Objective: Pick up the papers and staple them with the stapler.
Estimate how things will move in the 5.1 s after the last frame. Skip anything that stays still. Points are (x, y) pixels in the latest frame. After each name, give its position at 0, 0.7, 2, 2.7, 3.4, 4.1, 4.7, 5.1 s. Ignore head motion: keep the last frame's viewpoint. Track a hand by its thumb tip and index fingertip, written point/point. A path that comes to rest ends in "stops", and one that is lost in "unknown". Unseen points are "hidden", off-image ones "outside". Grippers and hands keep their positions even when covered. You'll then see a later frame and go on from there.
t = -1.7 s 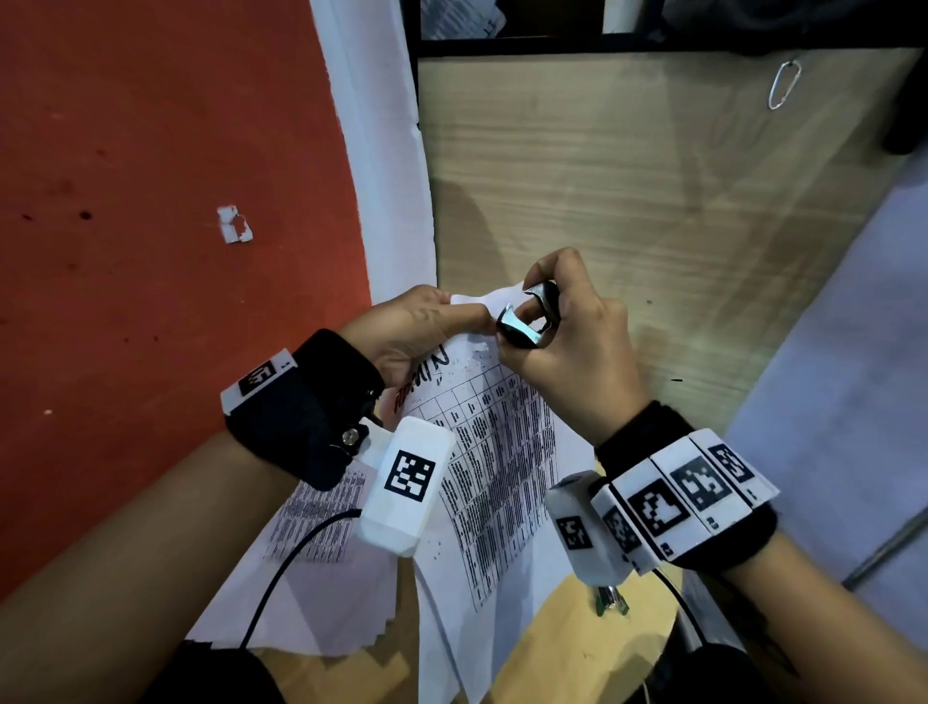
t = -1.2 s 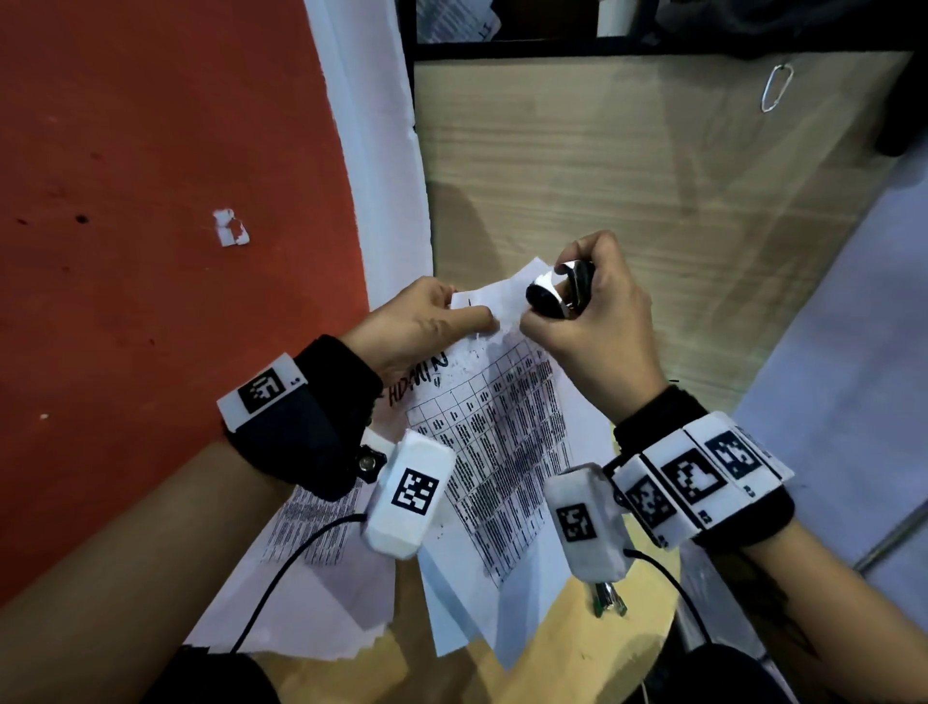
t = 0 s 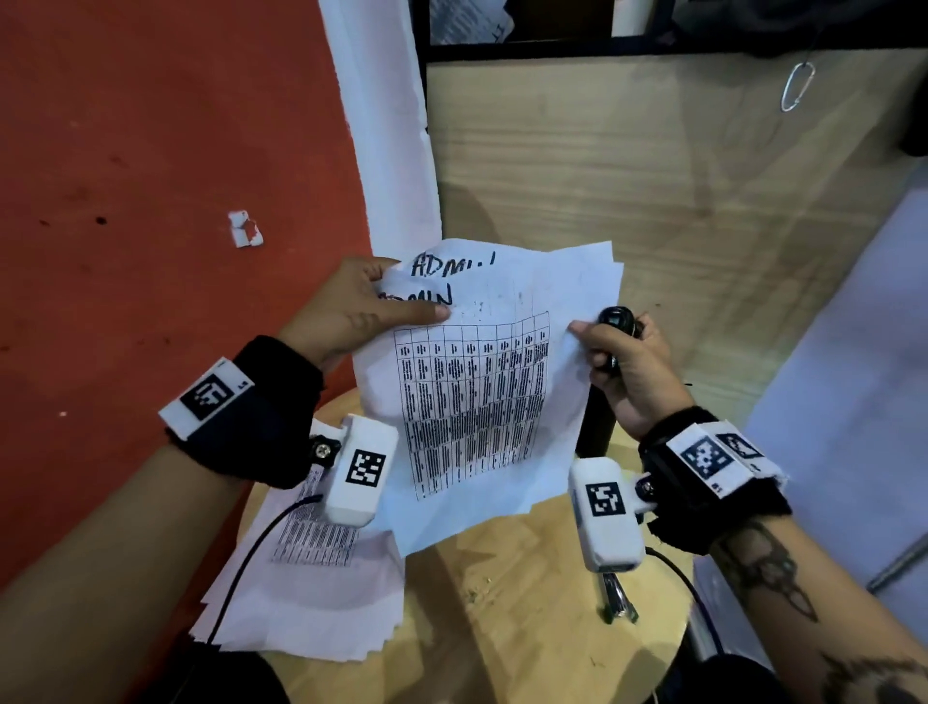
black staple remover: (616, 327) (616, 325) (553, 318) (549, 314) (564, 313) (602, 311) (556, 302) (548, 294)
thin set of printed sheets: (481, 389) (495, 393) (478, 452) (477, 457) (489, 441) (504, 431) (505, 440) (514, 433)
left hand: (444, 319)/(444, 296) (526, 311)/(507, 297) (535, 314)/(506, 313) (529, 320)/(518, 310) (530, 313)/(537, 303) (525, 314)/(539, 312) (523, 304)/(526, 317) (536, 307)/(534, 317)
right hand: (574, 325)/(616, 314) (560, 317)/(619, 306) (535, 332)/(534, 295) (530, 319)/(537, 296) (528, 327)/(540, 284) (607, 239)/(594, 270) (518, 304)/(539, 255) (521, 311)/(534, 267)

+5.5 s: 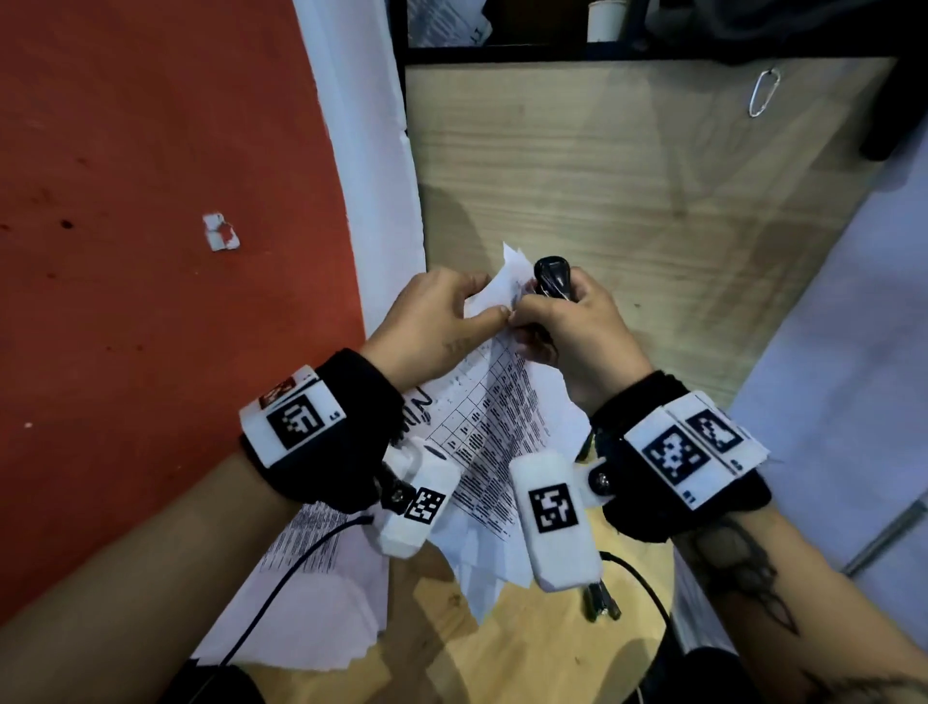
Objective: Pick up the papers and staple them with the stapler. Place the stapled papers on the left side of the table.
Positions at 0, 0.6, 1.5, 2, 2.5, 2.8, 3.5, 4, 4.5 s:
black staple remover: (552, 283) (537, 304) (502, 317) (551, 326) (518, 359) (497, 344) (533, 444) (608, 578) hidden
thin set of printed sheets: (490, 431) (452, 396) (449, 428) (449, 433) (401, 438) (383, 414) (303, 477) (307, 544) (288, 519)
small metal and green stapler: (599, 599) (599, 599) (599, 599) (599, 599) (599, 599) (599, 599) (598, 589) (598, 586) (577, 530)
left hand: (509, 302)/(495, 313) (500, 313)/(475, 323) (472, 317)/(444, 334) (460, 313)/(418, 330) (436, 338)/(416, 338) (378, 312)/(348, 306) (274, 460)/(251, 451) (303, 537)/(272, 492) (348, 597)/(344, 540)
right hand: (509, 317)/(529, 288) (500, 317)/(521, 293) (469, 329)/(495, 300) (514, 337)/(538, 318) (479, 373)/(498, 357) (456, 367)/(479, 341) (509, 438)/(513, 442) (581, 590)/(618, 584) (571, 541)/(587, 529)

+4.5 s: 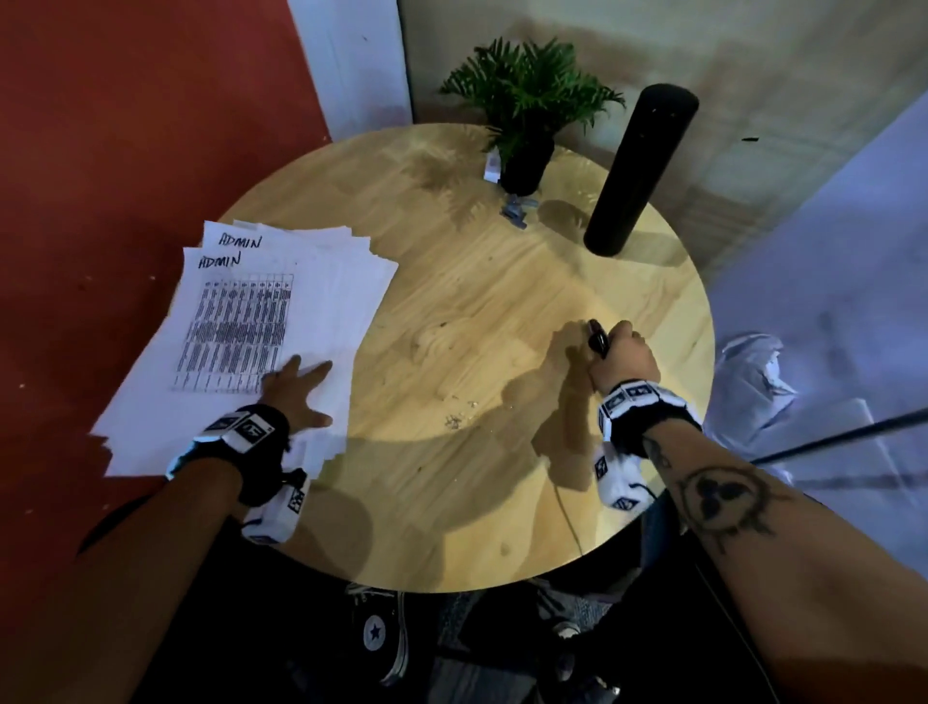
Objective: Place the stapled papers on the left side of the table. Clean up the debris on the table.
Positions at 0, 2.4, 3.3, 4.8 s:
dark waste bin with pale rim: hidden (546, 565) (501, 626) (519, 622)
left hand: (331, 418)/(319, 358) (545, 531)/(559, 495) (497, 450)/(479, 392) (466, 427)/(436, 392)
right hand: (593, 356)/(614, 343) (573, 555)/(575, 553) (571, 618)/(566, 621) (570, 607)/(572, 616)

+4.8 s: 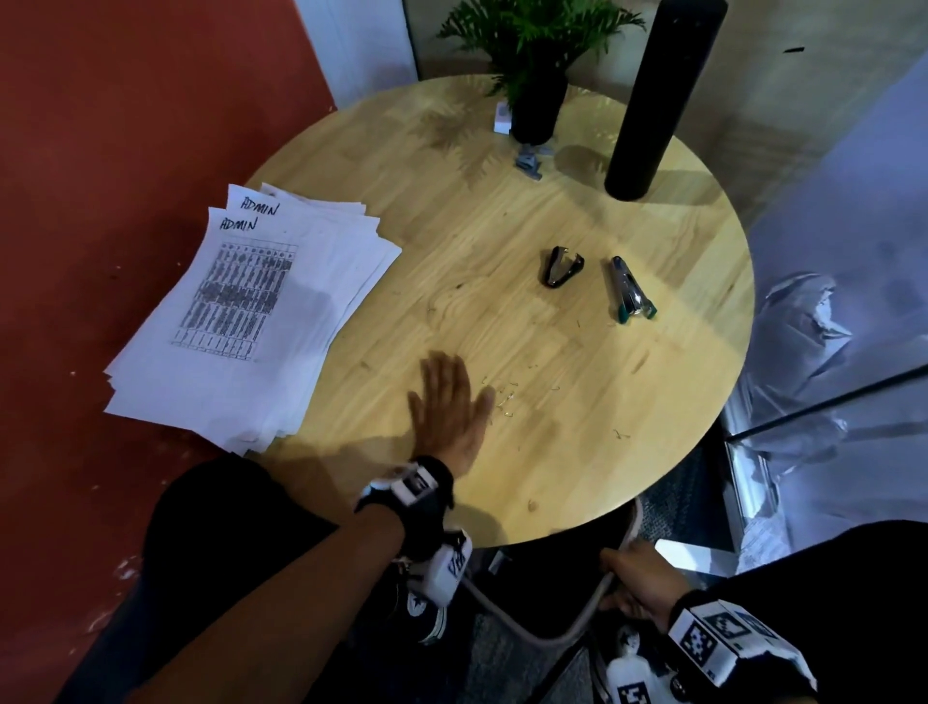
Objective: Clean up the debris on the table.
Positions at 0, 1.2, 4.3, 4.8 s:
dark waste bin with pale rim: (551, 578) (538, 571) (666, 489) (628, 509)
left hand: (487, 388)/(455, 355) (528, 394)/(517, 356) (705, 481)/(653, 410) unknown
right hand: (604, 563)/(606, 571) (601, 559)/(604, 571) (694, 513)/(689, 513) (686, 511)/(684, 520)

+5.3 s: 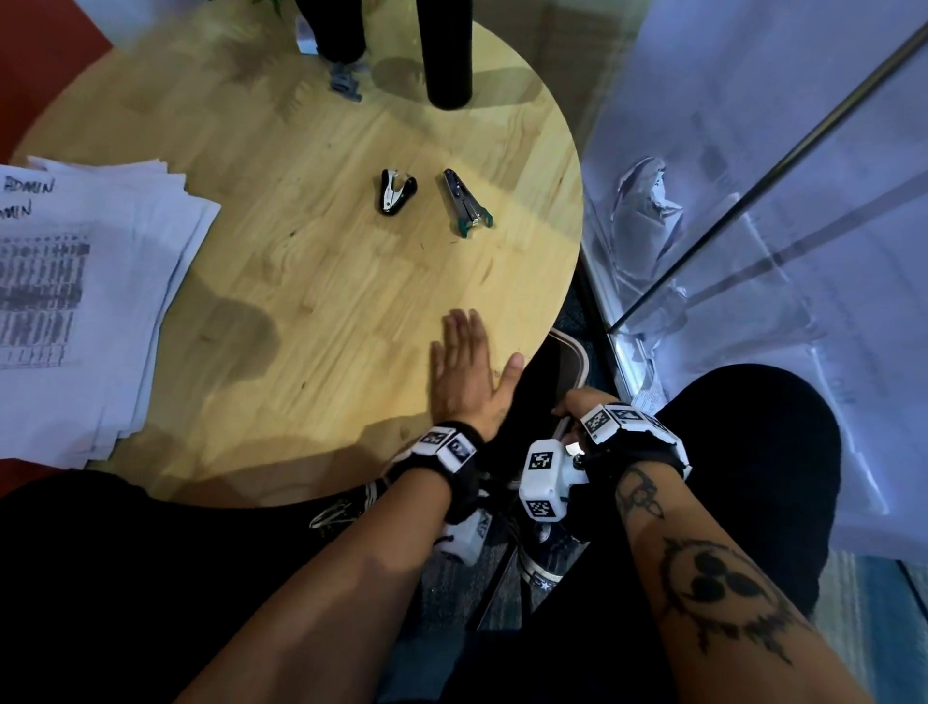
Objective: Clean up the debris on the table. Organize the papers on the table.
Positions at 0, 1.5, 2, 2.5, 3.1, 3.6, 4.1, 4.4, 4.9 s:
thin set of printed sheets: (52, 305) (52, 305) (52, 305) (52, 305) (52, 305) (52, 305) (89, 308) (115, 307) (189, 308)
thick stack of printed papers: (81, 308) (81, 308) (81, 308) (81, 308) (81, 308) (81, 308) (114, 305) (129, 306) (195, 306)
left hand: (522, 353)/(472, 309) (502, 374)/(483, 307) (503, 382)/(483, 312) (502, 380)/(483, 310) outside outside (21, 343)/(20, 364) (60, 331)/(62, 357) (109, 316)/(136, 359)

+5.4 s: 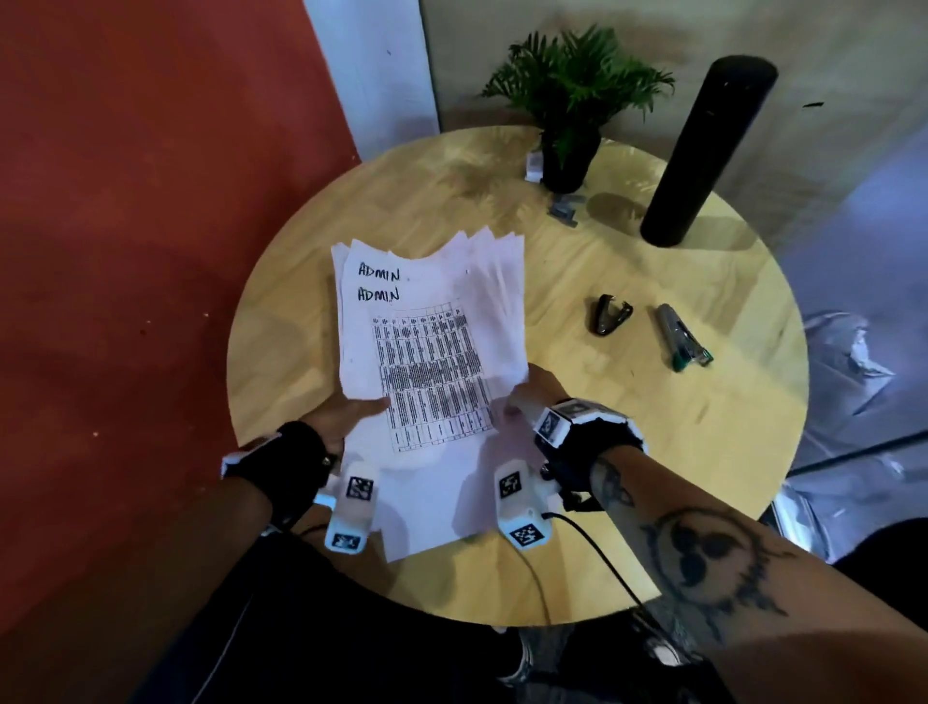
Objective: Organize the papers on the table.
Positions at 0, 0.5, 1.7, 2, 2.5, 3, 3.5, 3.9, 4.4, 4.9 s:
thin set of printed sheets: (431, 385) (507, 295) (576, 358) (565, 358) (545, 374) (546, 353) (521, 357) (526, 371) (521, 372) (529, 376)
thick stack of printed papers: (435, 380) (514, 246) (595, 337) (576, 342) (551, 362) (557, 337) (532, 345) (538, 355) (528, 360) (540, 355)
left hand: (400, 397)/(385, 387) (463, 340)/(437, 284) (451, 149)/(356, 181) (509, 259)/(392, 177) (506, 409)/(466, 324) (497, 395)/(480, 383) (468, 409)/(389, 308) (353, 229)/(326, 263) (297, 229)/(295, 265) (382, 225)/(354, 287)
right hand: (508, 397)/(506, 381) (615, 307)/(622, 314) (854, 217)/(908, 122) (682, 286)/(807, 151) (639, 352)/(640, 281) (622, 350)/(673, 316) (589, 410)/(623, 367) (653, 353)/(682, 298) (737, 180)/(773, 224) (738, 179)/(756, 200)

